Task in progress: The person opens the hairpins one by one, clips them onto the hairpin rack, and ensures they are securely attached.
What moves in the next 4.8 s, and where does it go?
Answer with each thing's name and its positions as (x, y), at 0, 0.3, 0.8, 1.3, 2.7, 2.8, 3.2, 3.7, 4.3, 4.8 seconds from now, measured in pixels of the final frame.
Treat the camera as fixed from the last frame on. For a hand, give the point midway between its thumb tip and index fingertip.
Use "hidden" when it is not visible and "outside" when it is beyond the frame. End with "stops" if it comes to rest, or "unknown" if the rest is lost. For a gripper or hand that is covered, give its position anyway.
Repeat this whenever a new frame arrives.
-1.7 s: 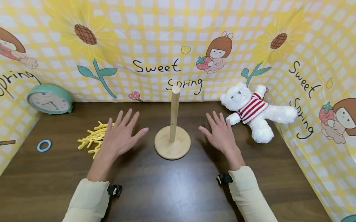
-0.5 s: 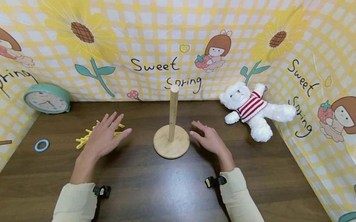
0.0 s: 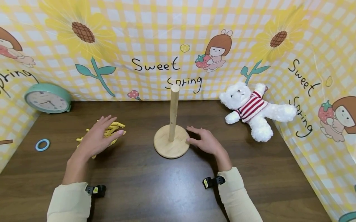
yellow hairpin: (113, 125) (113, 125) (113, 125) (113, 125) (114, 120) (114, 120) (115, 117) (116, 113) (132, 107) (147, 109)
left hand: (115, 124) (107, 123) (98, 122) (96, 120) (96, 119) (97, 119) (97, 120) (95, 115) (111, 115) (121, 112)

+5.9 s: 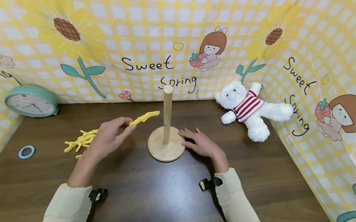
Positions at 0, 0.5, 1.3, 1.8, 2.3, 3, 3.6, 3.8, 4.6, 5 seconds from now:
yellow hairpin: (143, 118) (149, 125) (158, 129) (162, 132) stops
left hand: (130, 125) (135, 131) (146, 136) (152, 137) (153, 139) (151, 139) (143, 136) (134, 135) (95, 135) (79, 140)

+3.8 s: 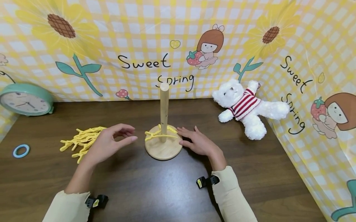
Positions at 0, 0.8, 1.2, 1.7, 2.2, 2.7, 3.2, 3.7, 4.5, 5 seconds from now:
yellow hairpin: (85, 152) (85, 152) (85, 152) (85, 152) (85, 152) (96, 145) (101, 141) (104, 138) (122, 125) (133, 124)
left hand: (131, 134) (92, 134) (75, 139) (74, 150) (79, 156) (78, 154) (83, 148) (86, 142) (102, 126) (112, 123)

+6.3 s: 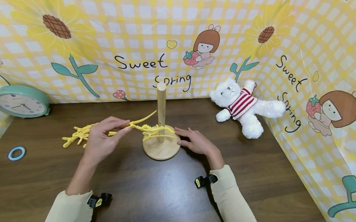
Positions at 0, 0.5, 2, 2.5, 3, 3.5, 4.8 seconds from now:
yellow hairpin: (144, 125) (155, 126) stops
left hand: (125, 127) (137, 127) (141, 128) (140, 126) (139, 126) (130, 126) (88, 127)

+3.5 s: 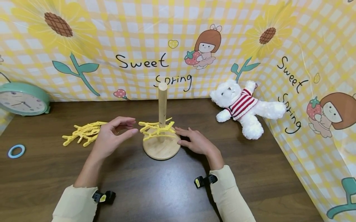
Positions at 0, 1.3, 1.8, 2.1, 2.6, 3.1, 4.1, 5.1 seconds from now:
yellow hairpin: (93, 139) (93, 139) (93, 139) (102, 135) (101, 134) (102, 134) (111, 126) (125, 117)
left hand: (131, 125) (88, 126) (85, 133) (88, 135) (88, 136) (90, 139) (95, 130) (108, 122)

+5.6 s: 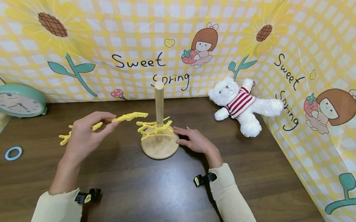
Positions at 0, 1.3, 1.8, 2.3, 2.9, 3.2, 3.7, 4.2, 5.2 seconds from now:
yellow hairpin: (128, 117) (151, 116) (157, 117) (158, 121) stops
left hand: (111, 122) (136, 121) (143, 122) (145, 125) (144, 125) (144, 125) (136, 122) (121, 121) (86, 120)

